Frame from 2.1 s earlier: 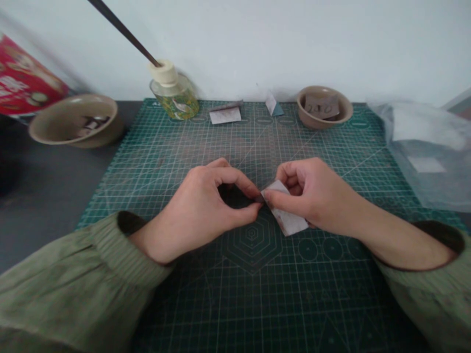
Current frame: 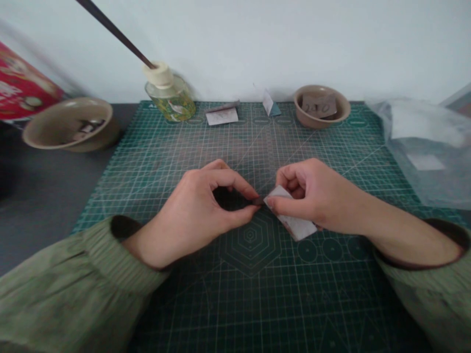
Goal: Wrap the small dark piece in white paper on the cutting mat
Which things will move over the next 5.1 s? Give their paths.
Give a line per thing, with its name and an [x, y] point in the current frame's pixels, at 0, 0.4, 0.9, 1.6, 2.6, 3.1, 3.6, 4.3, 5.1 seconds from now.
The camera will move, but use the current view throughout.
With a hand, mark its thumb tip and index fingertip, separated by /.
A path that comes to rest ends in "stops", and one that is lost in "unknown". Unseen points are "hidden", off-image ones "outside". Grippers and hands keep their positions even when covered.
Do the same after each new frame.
folded white sandpaper: [291, 214] [287, 210] [282, 204] [290, 202] [289, 201] [283, 210] [282, 209] [277, 210] [280, 207]
right hand: [270, 207]/[286, 206] [266, 201]/[282, 201] [264, 195]/[279, 199] [271, 191]/[287, 195] [266, 198]/[285, 193] [264, 202]/[279, 201] stops

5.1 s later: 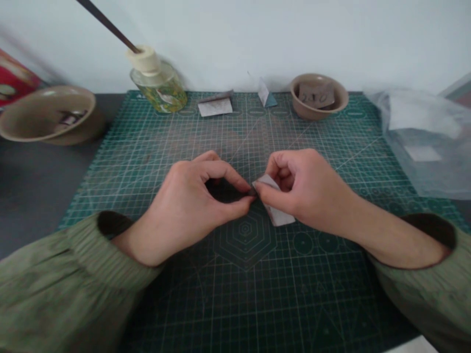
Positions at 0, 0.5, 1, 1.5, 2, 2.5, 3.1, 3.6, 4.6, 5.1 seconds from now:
folded white sandpaper: [274, 201] [276, 205] [281, 204] [284, 203] [285, 192] [285, 192] [290, 186] [285, 196] [274, 200] [274, 203]
small dark piece: [253, 193] [252, 195] [254, 196] [255, 195] [255, 181] [259, 187] [256, 183] [256, 189] [252, 192] [250, 193]
left hand: [247, 198]/[247, 194] [248, 199]/[248, 194] [248, 199]/[248, 194] [249, 199]/[248, 196] [256, 190]/[252, 181] [258, 195]/[257, 187] [256, 192]/[257, 182] [252, 197]/[254, 190] [250, 197]/[253, 194] [249, 198]/[252, 196]
right hand: [259, 193]/[273, 195] [260, 191]/[272, 193] [260, 194]/[276, 194] [269, 193]/[279, 196] [268, 180]/[280, 185] [268, 180]/[281, 185] [266, 182]/[288, 178] [262, 192]/[282, 188] [258, 192]/[273, 193] [255, 196]/[271, 195]

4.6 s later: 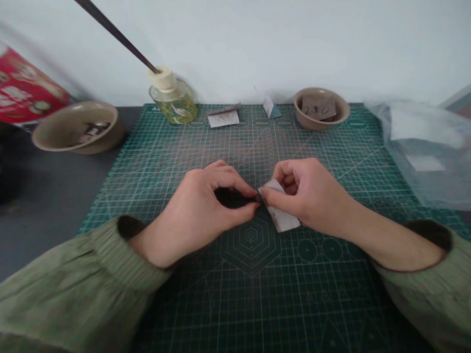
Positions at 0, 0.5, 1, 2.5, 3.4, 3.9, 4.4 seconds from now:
folded white sandpaper: [280, 207] [280, 210] [285, 207] [285, 212] [287, 213] [297, 200] [296, 191]
right hand: [264, 199]/[279, 201] [261, 203]/[277, 202] [268, 200]/[283, 199] [266, 202]/[281, 203] [263, 209]/[285, 200] [269, 196]/[297, 188] [268, 184]/[293, 184]

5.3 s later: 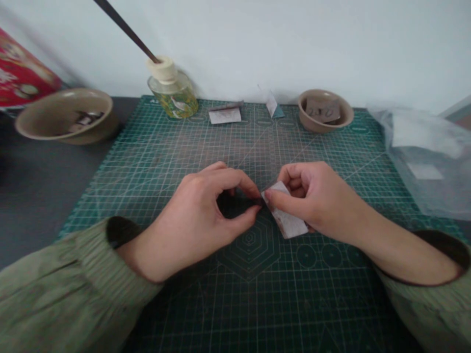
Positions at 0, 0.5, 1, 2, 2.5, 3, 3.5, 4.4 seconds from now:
folded white sandpaper: [286, 211] [281, 210] [283, 213] [296, 194] [295, 197] [287, 215] [284, 222] [293, 180]
small dark piece: [260, 201] [259, 202] [259, 202] [266, 215] [259, 205] [260, 209] [259, 210] [253, 182]
left hand: [252, 205]/[257, 202] [255, 208]/[255, 202] [255, 207]/[255, 202] [265, 219]/[264, 218] [260, 210]/[256, 203] [257, 214]/[256, 209] [256, 215]/[257, 209] [255, 188]/[250, 181]
right hand: [264, 203]/[283, 202] [265, 199]/[278, 204] [265, 200]/[279, 204] [279, 181]/[293, 187] [276, 184]/[293, 190] [269, 204]/[283, 207] [265, 210]/[279, 212] [276, 168]/[290, 173]

